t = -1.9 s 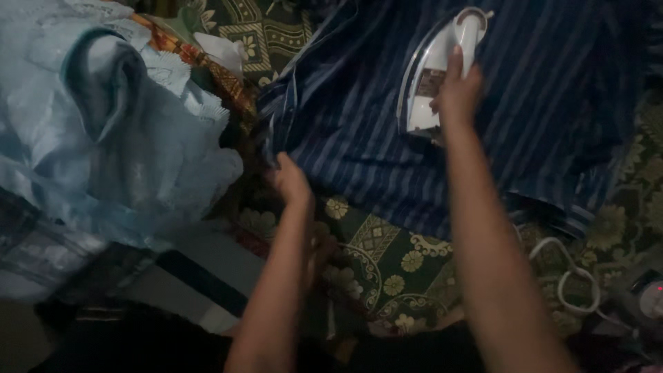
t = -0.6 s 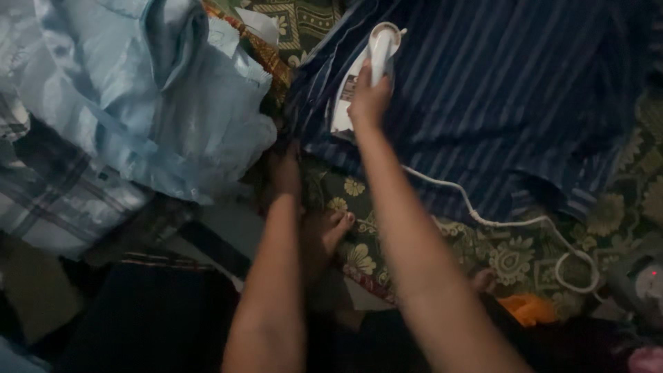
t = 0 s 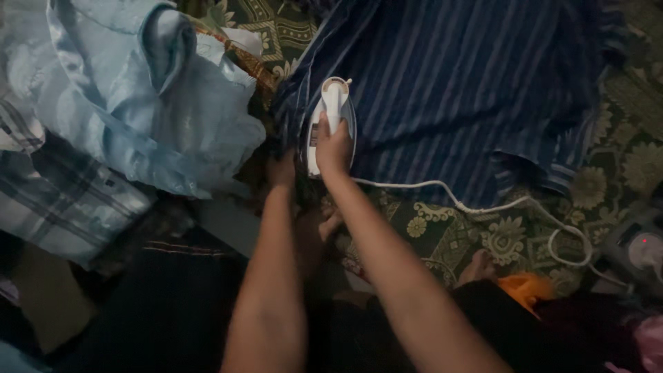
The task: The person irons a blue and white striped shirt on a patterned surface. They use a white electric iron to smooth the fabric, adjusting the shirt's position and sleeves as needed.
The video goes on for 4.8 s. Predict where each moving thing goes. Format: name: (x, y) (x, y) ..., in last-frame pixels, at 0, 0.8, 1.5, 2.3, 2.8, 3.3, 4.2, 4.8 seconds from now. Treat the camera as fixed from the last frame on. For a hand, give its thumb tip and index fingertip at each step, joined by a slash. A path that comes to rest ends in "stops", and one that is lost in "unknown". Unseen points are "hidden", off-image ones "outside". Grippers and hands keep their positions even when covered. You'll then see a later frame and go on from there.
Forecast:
white electric iron: (330, 126) (411, 188) (493, 190) (480, 82) (469, 101) (443, 78) (359, 146) (343, 139)
blue and white striped shirt: (451, 93) (452, 112) (426, 120) stops
left hand: (294, 142)/(276, 147) (293, 150)/(280, 146) (397, 215)/(409, 201) (419, 202)/(429, 194) (414, 206)/(425, 199) (408, 205)/(418, 199) (396, 233)/(401, 222) (383, 231)/(394, 222)
right hand: (322, 115)/(330, 121) (410, 191)/(420, 177) (508, 178)/(504, 183) (514, 54)/(509, 64) (482, 86)/(470, 94) (459, 43)/(451, 59) (360, 155)/(364, 147) (347, 150)/(349, 145)

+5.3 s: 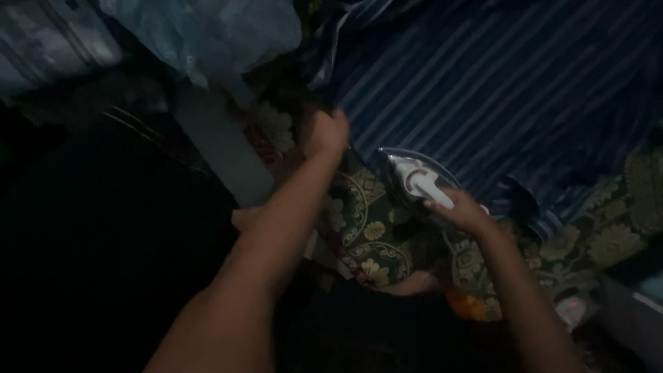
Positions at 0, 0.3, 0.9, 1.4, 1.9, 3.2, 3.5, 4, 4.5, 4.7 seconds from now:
white electric iron: (423, 186) (417, 190) (388, 137) (408, 190) (366, 154) (414, 85) (388, 72) (390, 143) (446, 195) (445, 198)
blue and white striped shirt: (492, 88) (497, 88) (497, 80) (500, 83) (495, 76) (495, 89) (496, 91) (495, 98) (488, 109) (488, 111)
left hand: (339, 115)/(331, 119) (347, 92)/(329, 91) (332, 103)/(325, 99) (320, 90)/(307, 79) (315, 78)/(291, 58) (308, 58)/(296, 64) (309, 58)/(301, 70) (333, 89)/(323, 91) (363, 150)/(361, 136) (363, 152)/(361, 140)
right hand: (424, 203)/(426, 197) (423, 209)/(425, 200) (392, 155)/(394, 149) (409, 209)/(416, 193) (367, 173)/(376, 159) (423, 76)/(424, 79) (389, 68)/(396, 60) (395, 162)/(406, 143) (454, 211)/(462, 200) (453, 216)/(459, 204)

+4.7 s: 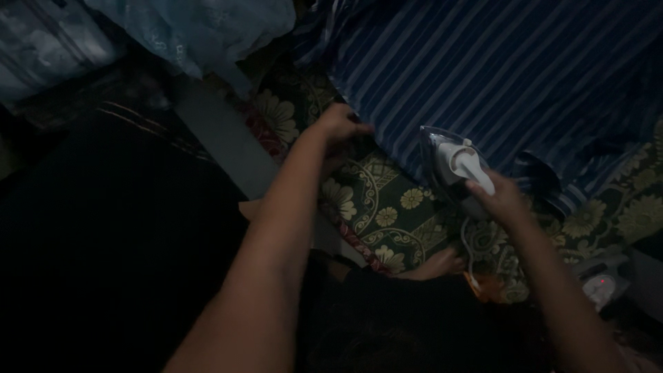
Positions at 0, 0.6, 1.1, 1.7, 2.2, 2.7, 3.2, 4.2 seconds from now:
white electric iron: (458, 169) (441, 184) (420, 161) (446, 149) (513, 155) (514, 155) (502, 162) (453, 198)
blue and white striped shirt: (492, 79) (483, 79) (493, 77) (496, 87) (481, 108) (480, 117) (479, 119) (494, 118)
left hand: (372, 130)/(369, 118) (362, 118)/(343, 98) (357, 115)/(338, 105) (348, 97)/(337, 94) (378, 121)/(359, 113) (410, 169)/(398, 162) (402, 171)/(390, 178) (383, 126)/(368, 123)
right hand: (468, 185)/(473, 173) (449, 205)/(456, 185) (425, 179)/(434, 164) (453, 164)/(464, 152) (527, 152)/(524, 156) (528, 149)/(525, 154) (512, 165)/(514, 166) (455, 218)/(460, 203)

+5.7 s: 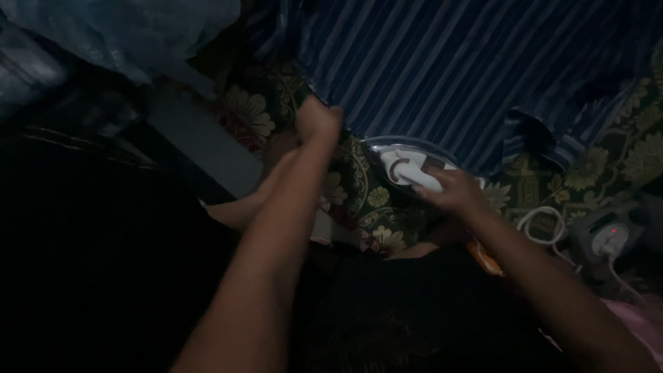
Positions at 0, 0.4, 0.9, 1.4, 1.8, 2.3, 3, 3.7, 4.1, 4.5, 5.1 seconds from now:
white electric iron: (414, 170) (405, 161) (375, 142) (362, 127) (345, 112) (349, 98) (354, 117) (460, 176) (511, 191) (545, 144) (551, 101)
blue and white striped shirt: (456, 67) (452, 64) (446, 62) (447, 56) (457, 58) (464, 47) (457, 60) (463, 74) (460, 79) stops
left hand: (333, 110)/(324, 105) (328, 108)/(318, 100) (306, 78)/(305, 80) (293, 58)/(283, 62) (292, 39)/(279, 49) (281, 43)/(275, 47) (275, 48)/(264, 43) (347, 80)/(338, 66) (432, 137)/(451, 103) (419, 152)/(439, 126) (454, 174)/(457, 163)
right hand: (414, 190)/(423, 172) (408, 181)/(418, 165) (377, 163)/(389, 148) (364, 146)/(373, 138) (346, 131)/(356, 124) (347, 114)/(358, 108) (355, 138)/(364, 127) (470, 202)/(460, 182) (524, 215)/(529, 194) (554, 164)/(559, 157) (561, 110)/(564, 107)

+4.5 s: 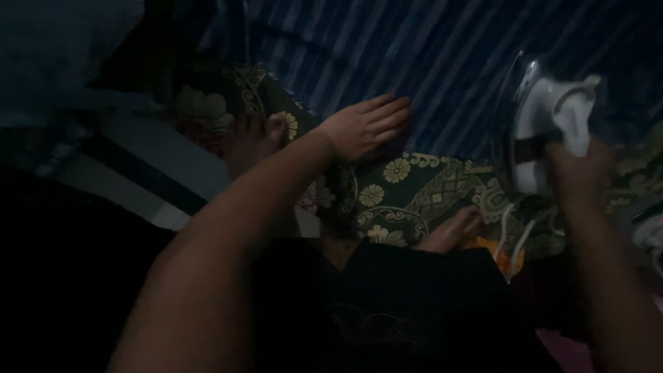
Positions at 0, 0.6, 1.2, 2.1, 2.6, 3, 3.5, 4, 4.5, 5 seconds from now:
white electric iron: (544, 126) (554, 73) (548, 93) (553, 13) (552, 13) (529, 19) (498, 29) (419, 69) (456, 105) (499, 90)
left hand: (387, 150)/(409, 118) (433, 168)/(437, 154) (473, 169)/(473, 160) (501, 174)/(498, 160) (503, 169)/(506, 158) (473, 161)/(475, 153) (468, 180)/(473, 171) (454, 225)/(477, 203) (366, 130)/(321, 133) (417, 163)/(408, 159)
right hand: (552, 152)/(560, 143) (566, 86)/(571, 80) (561, 102)/(566, 102) outside outside unknown

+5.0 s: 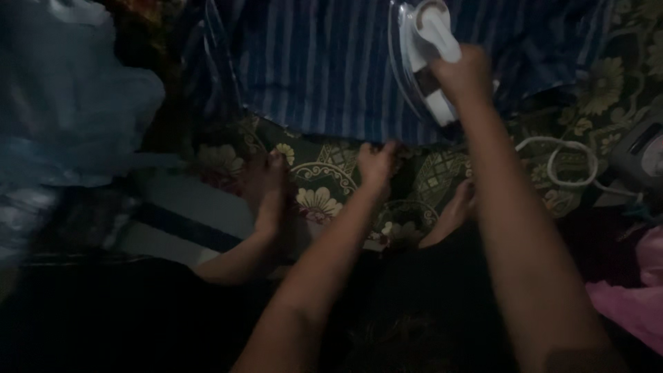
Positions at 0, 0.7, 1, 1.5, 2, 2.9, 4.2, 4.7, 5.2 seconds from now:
white electric iron: (430, 60) (417, 102) (429, 110) (420, 125) (396, 146) (382, 151) (328, 148) (295, 126) (338, 135)
blue and white striped shirt: (383, 60) (373, 64) (379, 64) (379, 68) (379, 68) (386, 66) (376, 65) (376, 51) (374, 42)
left hand: (391, 142)/(384, 143) (382, 145)/(383, 154) (386, 144)/(380, 150) (367, 138)/(362, 142) (335, 144)/(329, 153) (280, 116)/(278, 123) (206, 103)/(191, 92) (206, 88)/(208, 92) (268, 68)/(255, 43)
right hand: (428, 60)/(439, 60) (421, 105)/(429, 103) (437, 117)/(442, 114) (426, 134)/(431, 133) (406, 163)/(414, 149) (395, 172)/(397, 154) (339, 170)/(340, 153) (300, 148)/(298, 129) (342, 164)/(337, 149)

